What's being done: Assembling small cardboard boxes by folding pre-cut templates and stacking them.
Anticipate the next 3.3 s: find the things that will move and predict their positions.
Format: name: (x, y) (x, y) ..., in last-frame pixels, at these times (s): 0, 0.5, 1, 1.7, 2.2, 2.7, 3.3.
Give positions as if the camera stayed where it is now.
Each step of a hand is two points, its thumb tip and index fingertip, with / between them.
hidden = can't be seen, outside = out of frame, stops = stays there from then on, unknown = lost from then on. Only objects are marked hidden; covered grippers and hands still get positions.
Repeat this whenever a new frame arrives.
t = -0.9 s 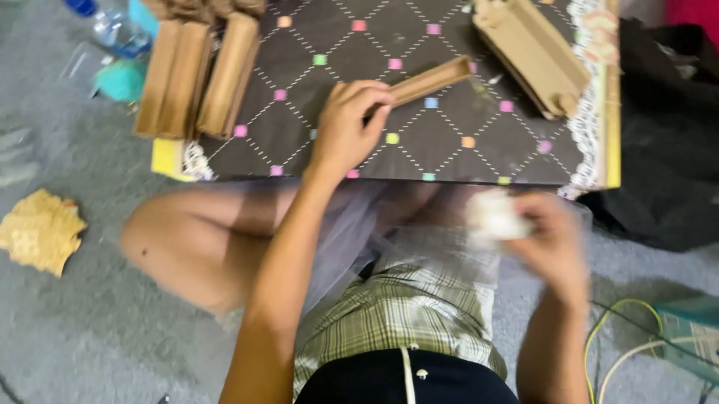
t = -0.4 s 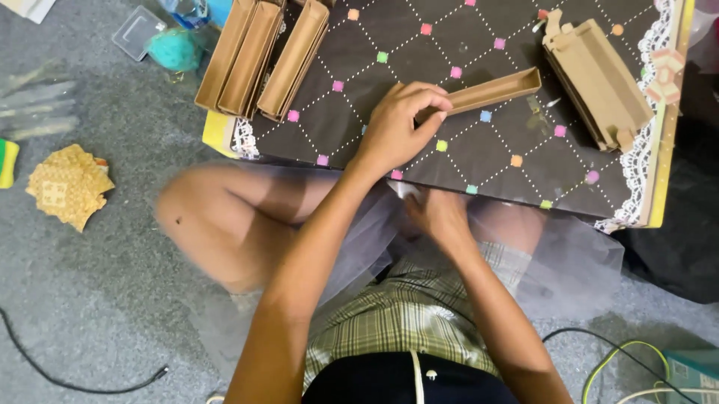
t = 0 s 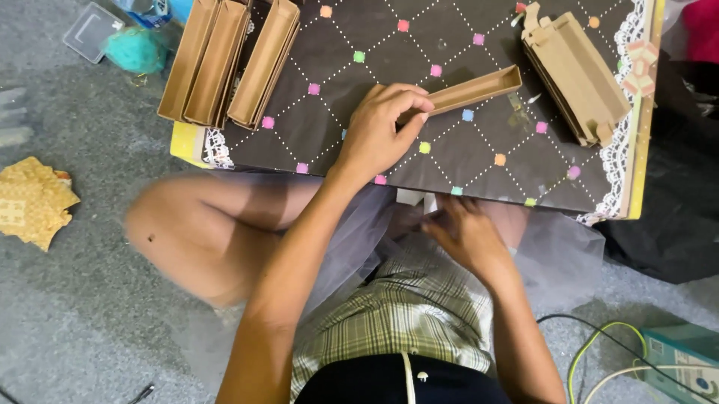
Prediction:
narrow folded cardboard box: (463, 94) (422, 98) (413, 92) (424, 98) (434, 93) (431, 80) (422, 80)
left hand: (423, 117)/(427, 112) (382, 105)/(391, 103) (371, 98)/(385, 74) (405, 104)/(414, 100) (396, 112)/(411, 102) (397, 136)/(404, 130) (403, 136)/(412, 124)
right hand: (426, 229)/(437, 205) (470, 130)/(479, 102) (455, 114)/(456, 110) (432, 114)/(433, 106) (457, 104)/(457, 89) (424, 113)/(423, 98) (423, 131)/(428, 115)

